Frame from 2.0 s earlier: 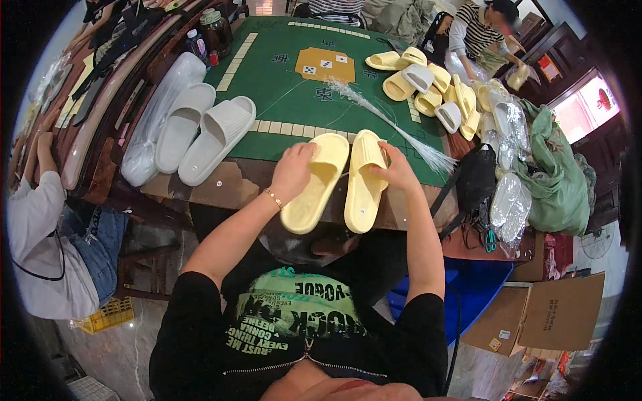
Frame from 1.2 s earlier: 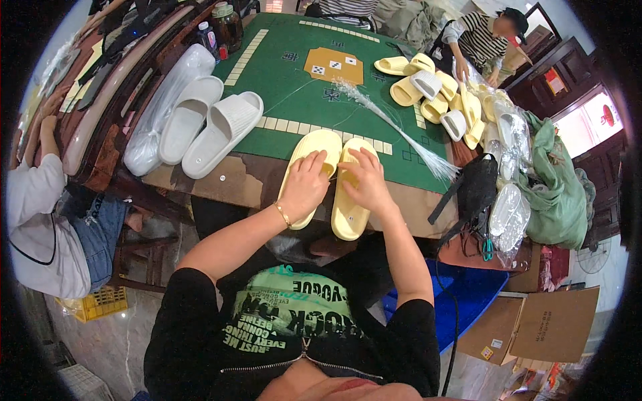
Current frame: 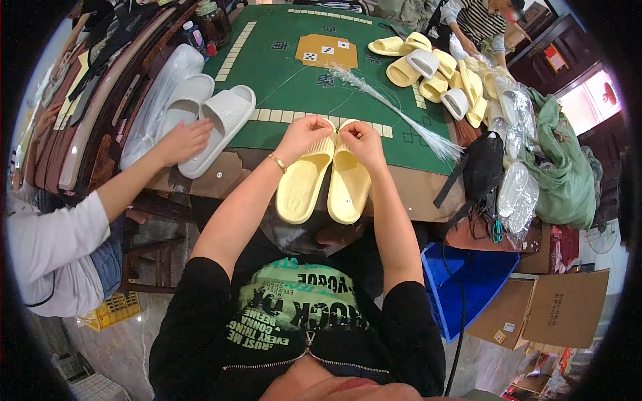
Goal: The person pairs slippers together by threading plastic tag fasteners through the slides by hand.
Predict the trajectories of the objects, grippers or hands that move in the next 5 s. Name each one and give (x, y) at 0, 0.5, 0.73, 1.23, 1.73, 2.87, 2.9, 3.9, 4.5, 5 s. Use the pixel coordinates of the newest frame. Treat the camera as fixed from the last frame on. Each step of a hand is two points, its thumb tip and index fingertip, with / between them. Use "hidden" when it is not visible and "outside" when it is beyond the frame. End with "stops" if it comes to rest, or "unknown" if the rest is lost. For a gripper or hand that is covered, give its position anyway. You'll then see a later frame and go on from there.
left hand: (330, 131)/(330, 129) (326, 126)/(328, 127) (329, 134)/(329, 133) (328, 132)/(330, 131) (321, 122)/(325, 123) (318, 120)/(320, 130) (318, 120)/(320, 130) (327, 129)/(329, 129) (334, 136)/(332, 133) (332, 130)/(331, 132)

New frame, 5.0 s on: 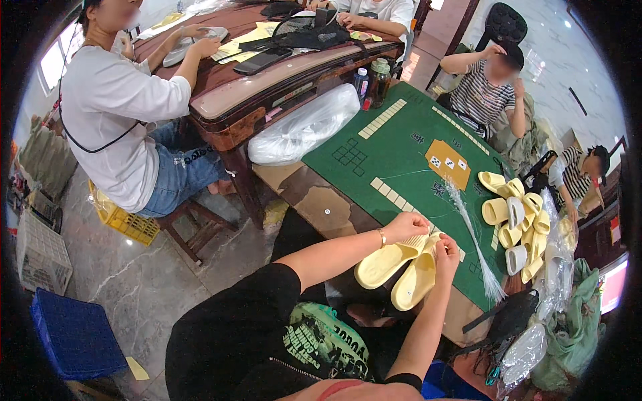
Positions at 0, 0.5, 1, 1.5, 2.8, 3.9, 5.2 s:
left hand: (426, 231)/(424, 233) (423, 236)/(422, 234) (424, 238)/(423, 237) (423, 239)/(422, 236) (422, 236)/(422, 234) (395, 233)/(392, 235) (397, 241)/(400, 233)
right hand: (439, 242)/(439, 245) (433, 241)/(433, 241) (431, 244)/(433, 243) (435, 244)/(434, 243) (429, 240)/(431, 241) (461, 266)/(459, 264) (460, 253)/(455, 252)

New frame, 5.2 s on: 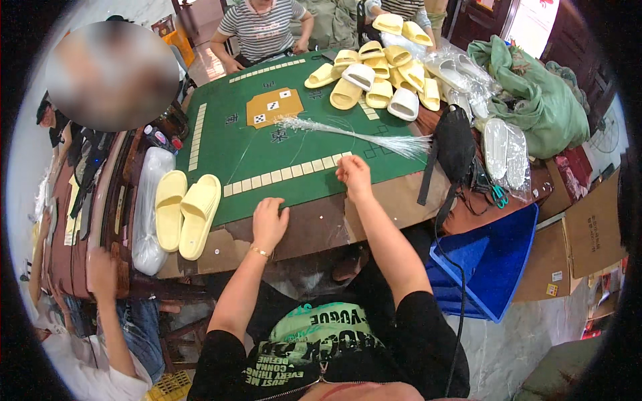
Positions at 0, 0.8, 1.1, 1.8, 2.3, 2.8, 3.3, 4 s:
yellow slide, left foot: hidden (371, 65) (371, 65) (390, 77) (394, 96) (372, 104) (302, 201) (281, 220)
yellow slide, right foot: hidden (399, 80) (393, 71) (403, 64) (396, 71) (400, 86) (324, 194) (316, 212)
left hand: (285, 209)/(280, 202) (296, 212)/(293, 204) (295, 214)/(291, 206) (302, 212)/(298, 205) (301, 210)/(297, 204) (318, 210)/(298, 187) (301, 210)/(286, 195) (275, 219)/(272, 209)
right hand: (344, 157)/(341, 161) (403, 101)/(414, 96) (391, 86)/(395, 62) (403, 84)/(403, 73) (405, 85)/(403, 78) (397, 102)/(392, 94) (334, 188)/(332, 176) (336, 195)/(333, 190)

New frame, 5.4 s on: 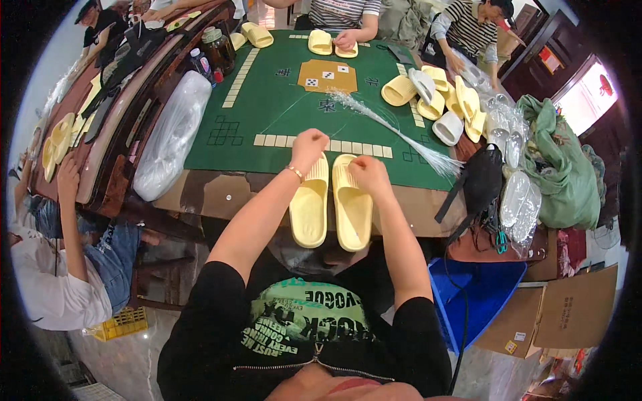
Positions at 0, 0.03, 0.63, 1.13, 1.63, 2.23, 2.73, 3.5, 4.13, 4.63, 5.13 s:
thin clear plastic tag fastener: (335, 132) (336, 134) (337, 141) (351, 152) (338, 142) (339, 141) (333, 138) (336, 140) (343, 143) (332, 139) (335, 142)
left hand: (327, 141)/(325, 144) (327, 139)/(325, 143) (322, 136)/(325, 137) (334, 154)/(333, 153) (343, 153)/(341, 143) (398, 230)/(404, 220) (407, 267)/(415, 254) (399, 229)/(392, 220) (359, 180)/(360, 165) (325, 139)/(325, 137) (330, 141)/(333, 141)
right hand: (351, 166)/(354, 163) (352, 164)/(354, 160) (352, 145)/(351, 148) (372, 152)/(373, 152) (338, 144)/(341, 148) (343, 140)/(343, 145) (343, 139)/(340, 144) (346, 141)/(344, 144) (346, 142)/(343, 146) (338, 146)/(339, 143) (340, 145)/(340, 146)

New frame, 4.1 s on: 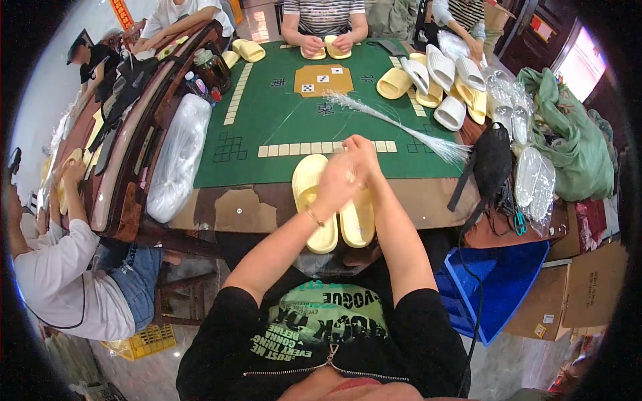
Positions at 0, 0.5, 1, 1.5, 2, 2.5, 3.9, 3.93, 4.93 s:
thin clear plastic tag fastener: (342, 142) (330, 140) stops
left hand: (360, 177)/(359, 162) (323, 142)/(323, 140) (328, 142)/(331, 143) (325, 141)/(327, 141) (332, 148)/(334, 147) (324, 143)/(326, 142) stops
right hand: (345, 142)/(343, 146) (337, 146)/(338, 144) (339, 146)/(339, 146) (336, 149)/(337, 147) (338, 148)/(338, 147) (341, 146)/(342, 145) (336, 148)/(338, 148) stops

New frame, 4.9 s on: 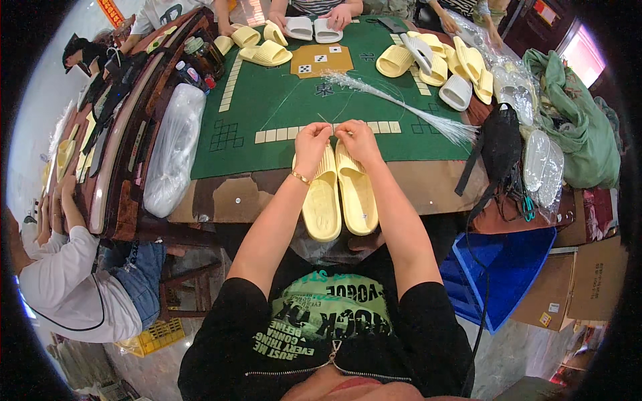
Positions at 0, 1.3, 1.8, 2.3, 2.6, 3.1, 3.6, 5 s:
yellow slide, left foot: (321, 189) (321, 189) (321, 189) (321, 189) (321, 189) (321, 189) (321, 189) (266, 160)
yellow slide, right foot: (357, 185) (357, 185) (357, 185) (357, 185) (357, 185) (357, 185) (357, 185) (307, 181)
left hand: (330, 128)/(331, 126) (325, 124)/(329, 131) (331, 126)/(333, 125) (326, 126)/(327, 127) (333, 131)/(333, 132) (335, 134)/(335, 134) (334, 134)/(334, 134) (292, 166)/(282, 168)
right hand: (339, 134)/(339, 133) (341, 127)/(341, 125) (342, 130)/(340, 127) (343, 130)/(342, 127) (341, 131)/(340, 129) (341, 131)/(340, 129) (340, 131)/(341, 130) (385, 125)/(378, 126)

